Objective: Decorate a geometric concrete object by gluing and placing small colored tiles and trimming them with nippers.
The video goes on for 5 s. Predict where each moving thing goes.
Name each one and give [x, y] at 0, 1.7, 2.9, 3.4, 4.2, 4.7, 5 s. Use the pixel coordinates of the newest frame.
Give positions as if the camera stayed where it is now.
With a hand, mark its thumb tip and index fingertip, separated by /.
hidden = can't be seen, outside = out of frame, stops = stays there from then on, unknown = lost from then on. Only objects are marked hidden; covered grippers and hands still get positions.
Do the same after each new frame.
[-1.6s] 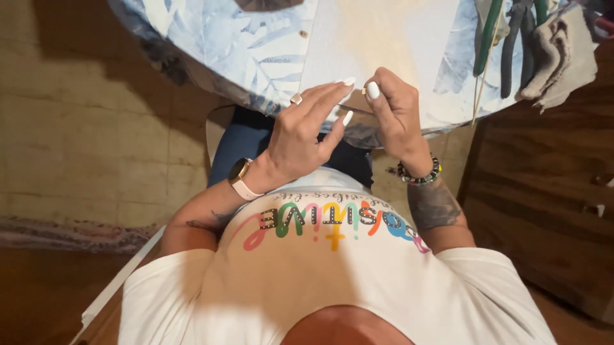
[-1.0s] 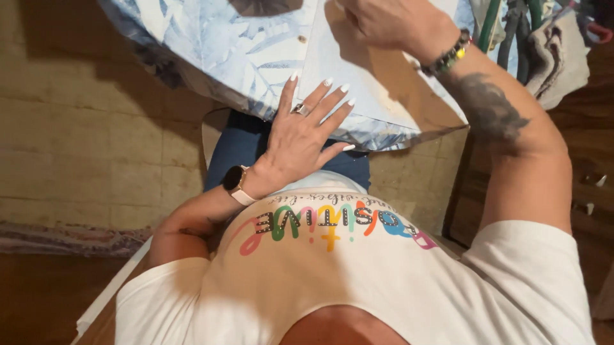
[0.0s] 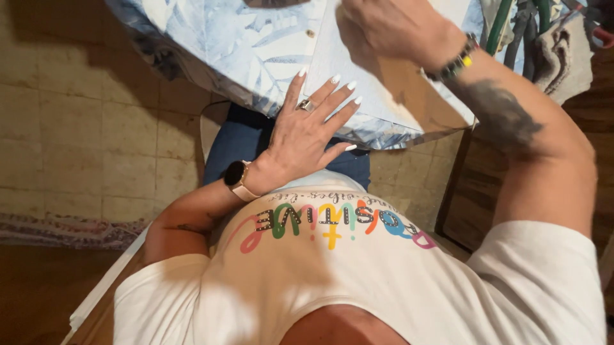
left hand: [351, 145]/[357, 102] [349, 139]/[355, 106] [352, 110]/[360, 91] [351, 109]/[356, 95] [355, 109]/[367, 97] [349, 108]/[359, 94] [349, 106]/[359, 92]
right hand: [357, 13]/[366, 18] [348, 33]/[366, 47] [373, 98]/[357, 108] [377, 102]/[357, 106] [372, 97]/[359, 114] [368, 95]/[354, 111] [363, 93]/[354, 106]

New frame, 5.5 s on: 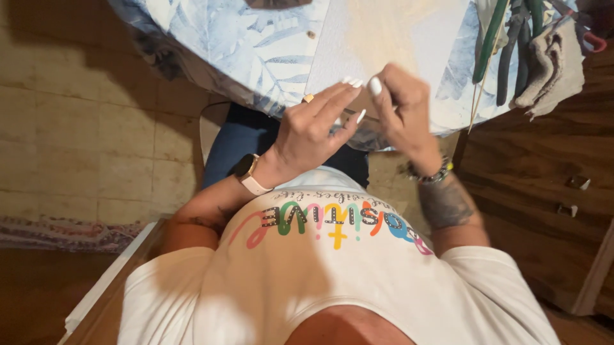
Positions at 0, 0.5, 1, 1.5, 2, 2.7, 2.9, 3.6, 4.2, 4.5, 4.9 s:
small yellow tile: hidden hidden hidden hidden hidden [386, 98] [386, 100] [383, 106] [379, 105] [375, 104] [369, 94]
left hand: [356, 113]/[359, 92] [354, 140]/[359, 101] [353, 144]/[359, 101] [352, 145]/[359, 99] [352, 144]/[359, 99] [375, 115]/[390, 89] [375, 112]/[390, 90] [371, 113]/[379, 101] [370, 111]/[376, 102] [367, 109]/[374, 100] [357, 104]/[363, 88]

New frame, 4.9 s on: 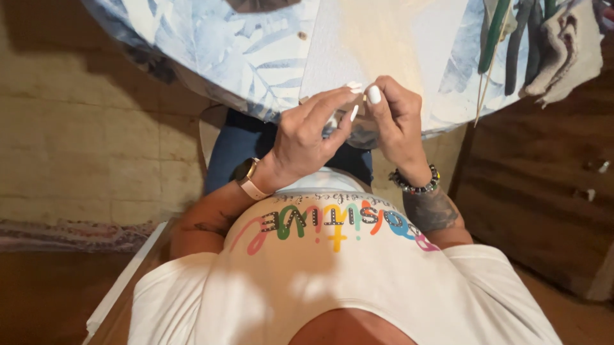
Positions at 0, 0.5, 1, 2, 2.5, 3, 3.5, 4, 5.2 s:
small yellow tile: [365, 98] [353, 99] hidden hidden hidden hidden [395, 95] [392, 107] [385, 110]
left hand: [351, 111]/[356, 95] [344, 108]/[347, 96] [347, 109]/[348, 97] [361, 136]/[358, 98] [359, 137]/[355, 98] [359, 139]/[358, 98] [372, 116]/[376, 87] [377, 119]/[395, 100] [373, 119]/[383, 104]
right hand: [373, 92]/[364, 112] [362, 93]/[356, 112] [367, 88]/[365, 102] [370, 28]/[373, 29] [401, 100]/[396, 98] unknown

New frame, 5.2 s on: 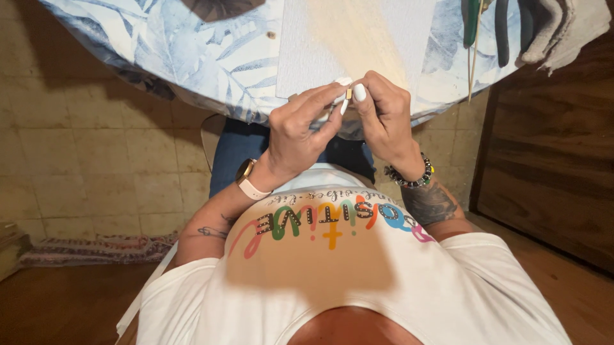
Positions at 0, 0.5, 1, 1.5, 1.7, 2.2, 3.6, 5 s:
small yellow tile: [349, 94] [343, 92] [339, 87] outside outside outside outside outside
left hand: [339, 105]/[344, 88] [337, 103]/[338, 89] [330, 98]/[335, 88] outside outside outside outside outside
right hand: [361, 87]/[348, 100] [349, 97]/[351, 91] [342, 91]/[343, 87] outside outside outside outside outside

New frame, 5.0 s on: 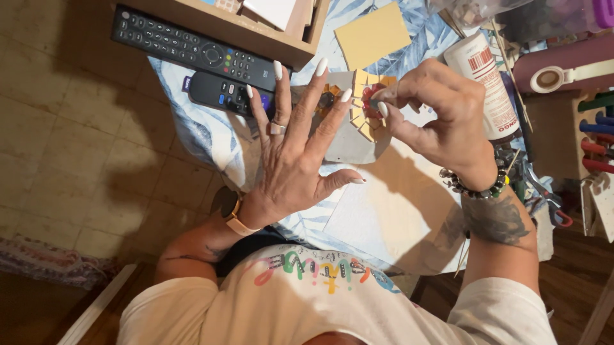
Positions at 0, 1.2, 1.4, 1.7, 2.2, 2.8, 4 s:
small yellow tile: [374, 103] [365, 102] [363, 103] [358, 102] stops
left hand: [361, 181]/[351, 96] [363, 183]/[352, 98] [362, 184]/[352, 98] [365, 183]/[352, 96] [364, 192]/[350, 104] [367, 194]/[348, 111] [338, 201]/[328, 139]
right hand: [384, 103]/[382, 93] [376, 107]/[375, 97] [378, 108]/[376, 98] [376, 109]/[373, 98] [391, 104]/[387, 94] [389, 111]/[375, 107] [572, 143]/[561, 139]

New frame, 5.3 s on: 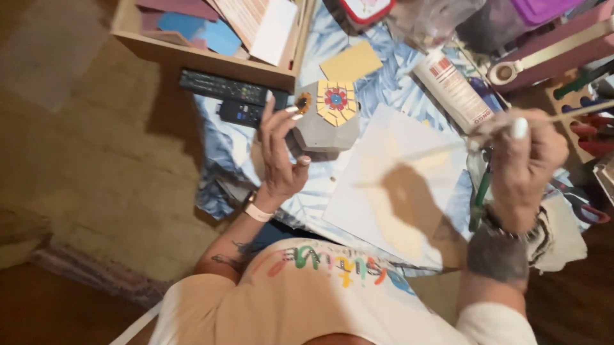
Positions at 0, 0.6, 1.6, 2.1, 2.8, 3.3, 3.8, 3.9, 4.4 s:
long wooden skewer: [489, 140] [424, 64] [405, 49] [403, 48] [399, 56] [395, 57] [394, 60] stops
left hand: [301, 163]/[297, 121] [307, 117]/[300, 82] [300, 63]/[323, 61] [297, 62]/[321, 65] [293, 74]/[312, 60] [293, 106]/[305, 85] [293, 112]/[305, 92] stops
right hand: [508, 126]/[492, 127] [426, 71]/[419, 69] [407, 58]/[403, 63] [409, 57]/[405, 61] [404, 68]/[400, 70] [401, 71]/[397, 72] [403, 73]/[399, 76] [406, 75]/[401, 78] [407, 77]/[403, 80]

